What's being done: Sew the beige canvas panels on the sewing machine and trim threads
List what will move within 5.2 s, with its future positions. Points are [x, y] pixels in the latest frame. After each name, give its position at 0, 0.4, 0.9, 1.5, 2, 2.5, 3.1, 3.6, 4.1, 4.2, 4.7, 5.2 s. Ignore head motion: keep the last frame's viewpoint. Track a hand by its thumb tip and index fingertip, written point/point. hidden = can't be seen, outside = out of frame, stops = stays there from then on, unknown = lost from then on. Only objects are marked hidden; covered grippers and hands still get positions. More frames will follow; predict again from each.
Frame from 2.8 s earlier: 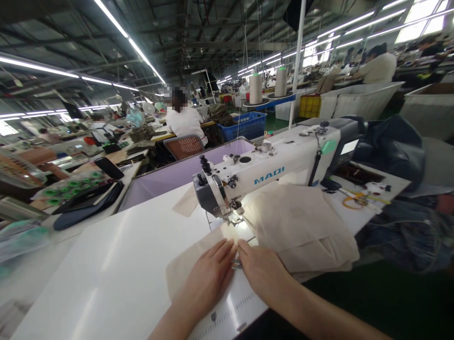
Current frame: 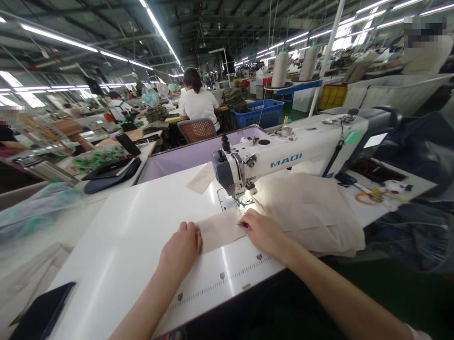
beige canvas panel: [219, 230] [219, 230] [220, 232] [217, 232] [206, 224] [206, 226] [206, 226] [209, 223] [207, 214] [206, 210] [204, 205] [242, 255]
metal thread snips: [243, 225] [244, 215] [243, 218] [241, 225] [245, 240] [243, 232] [243, 233] [245, 240] [241, 226] [239, 223] [237, 233] [243, 234]
left hand: [196, 232]/[193, 236] [196, 232]/[194, 235] [197, 234]/[195, 235] [196, 234]/[196, 235] [238, 224]/[244, 212] [237, 219]/[242, 207] [237, 219]/[243, 207] [238, 237]/[248, 222] [234, 227]/[244, 218] [233, 221]/[241, 214] [232, 211]/[238, 204] [233, 230]/[246, 224]
right hand: [244, 226]/[239, 228] [244, 218]/[237, 212] [240, 225]/[235, 207] [242, 229]/[236, 215] [255, 236]/[245, 234] [253, 229]/[245, 230] [253, 229]/[244, 229] [256, 236]/[244, 230] [250, 225]/[241, 223] [249, 220]/[240, 219] [250, 229]/[240, 221] [252, 230]/[242, 225]

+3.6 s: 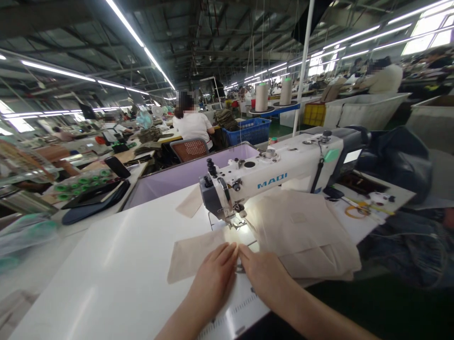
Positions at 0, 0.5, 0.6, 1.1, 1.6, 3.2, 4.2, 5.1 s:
beige canvas panel: [200, 252] [198, 242] [197, 237] [195, 231] [236, 289] [231, 267] [198, 215] hidden
folded beige canvas piece: [190, 203] [190, 203] [190, 203] [190, 203] [190, 203] [190, 203] [188, 194] hidden
metal thread snips: [240, 269] [235, 252] [233, 249] [231, 261] [237, 262] [232, 245] [254, 285] [243, 333]
left hand: [232, 266]/[243, 248] [228, 254]/[238, 243] [226, 247]/[234, 238] [225, 236]/[231, 227] [226, 258]/[240, 250] [223, 244]/[232, 236] [192, 245]/[202, 231] [234, 298]/[251, 281]
right hand: [251, 264]/[238, 256] [245, 250]/[236, 249] [243, 245]/[234, 244] [244, 255]/[234, 246] [247, 257]/[237, 251] [242, 241]/[235, 241] [257, 279]/[251, 282] [241, 330]/[245, 324]

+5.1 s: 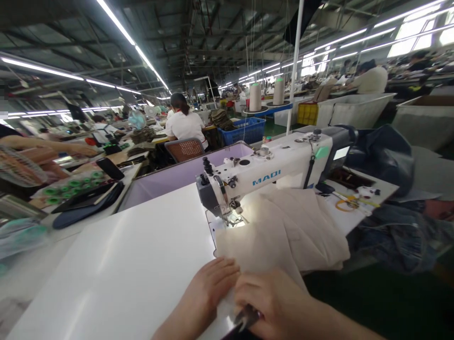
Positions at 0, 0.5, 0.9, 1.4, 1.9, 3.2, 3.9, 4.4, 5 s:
beige canvas panel: [252, 253] [213, 275] [212, 262] [211, 266] [211, 267] [210, 273] [217, 242] [220, 237] [221, 237]
metal thread snips: [241, 323] [257, 296] [245, 264] [237, 260] [237, 260] [239, 265] [235, 273] [231, 261] [231, 258]
left hand: [232, 292]/[248, 274] [177, 301]/[191, 294] [185, 272]/[182, 290] [186, 273]/[184, 281] [187, 273]/[185, 284] [177, 274]/[174, 291] [218, 235]/[215, 222] [221, 222]/[220, 222] [221, 221]/[220, 221]
right hand: [239, 321]/[243, 315] [256, 307]/[240, 300] [239, 264]/[238, 257] [241, 265]/[231, 264] [237, 263]/[233, 265] [243, 261]/[238, 266] [242, 271]/[232, 259] [237, 264]/[233, 250] [237, 261]/[233, 250]

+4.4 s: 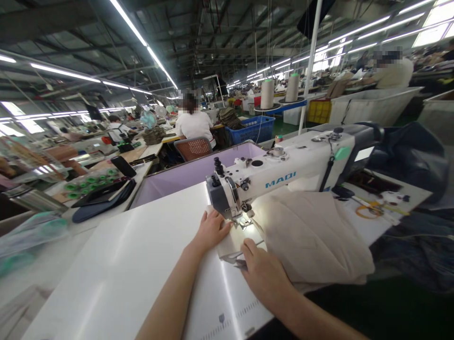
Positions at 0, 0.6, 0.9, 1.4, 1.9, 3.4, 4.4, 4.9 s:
beige canvas panel: [228, 238] [229, 238] [230, 237] [227, 231] [220, 221] [206, 260] [201, 235] [200, 234]
metal thread snips: [240, 264] [240, 261] [239, 258] [243, 265] [237, 250] [246, 267] [239, 255] [238, 259]
left hand: [230, 223]/[228, 223] [229, 222]/[229, 221] [229, 221]/[228, 220] [236, 257]/[246, 248] [231, 240]/[239, 233] [237, 270]/[251, 254] [231, 237]/[237, 229] [232, 236]/[237, 227]
right hand: [247, 268]/[242, 253] [247, 265]/[242, 253] [246, 258]/[242, 252] [250, 259]/[242, 252] [246, 245]/[238, 238] [257, 261]/[246, 256] [250, 249]/[242, 248] [248, 255]/[241, 245]

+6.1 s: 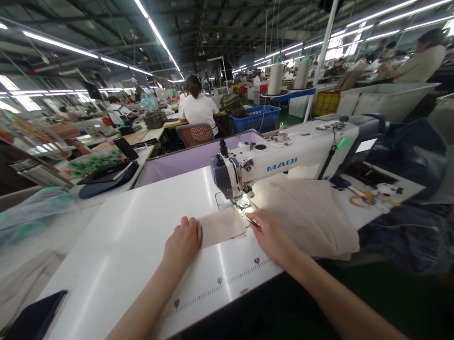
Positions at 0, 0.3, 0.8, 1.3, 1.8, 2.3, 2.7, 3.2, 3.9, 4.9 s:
beige canvas panel: [221, 226] [221, 230] [221, 230] [220, 231] [218, 231] [204, 232] [203, 229] [203, 230] [205, 228] [203, 209]
metal thread snips: [253, 223] [244, 216] [244, 217] [244, 219] [242, 223] [243, 243] [241, 234] [242, 236] [243, 240] [237, 234]
left hand: [198, 225]/[194, 230] [198, 229]/[195, 234] [199, 230]/[194, 234] [199, 230]/[194, 235] [197, 231]/[193, 235] [237, 227]/[242, 215] [235, 222]/[239, 210] [236, 222]/[241, 211] [236, 233]/[242, 219] [230, 216]/[237, 210]
right hand: [255, 225]/[244, 219] [245, 220]/[238, 213] [243, 224]/[238, 210] [241, 227]/[237, 209] [243, 229]/[239, 210] [252, 239]/[244, 238] [251, 233]/[243, 233] [252, 233]/[243, 234] [252, 236]/[243, 234] [249, 232]/[240, 229]

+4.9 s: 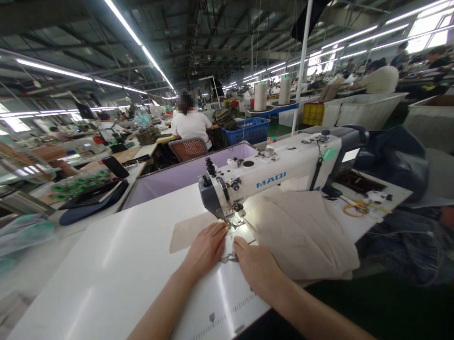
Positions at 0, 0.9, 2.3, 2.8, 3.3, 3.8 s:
beige canvas panel: [194, 231] [215, 285] [230, 267] [227, 261] [206, 243] hidden
metal thread snips: [233, 257] [235, 260] [232, 250] [261, 249] [292, 269] [294, 271]
left hand: [224, 237]/[231, 229] [225, 246]/[233, 241] [224, 245]/[234, 236] [229, 259]/[225, 235] [202, 281]/[216, 267] [220, 256]/[232, 243]
right hand: [244, 254]/[235, 250] [243, 257]/[235, 251] [243, 246]/[236, 247] [267, 251]/[257, 243] [295, 270]/[282, 264] [305, 276]/[288, 265]

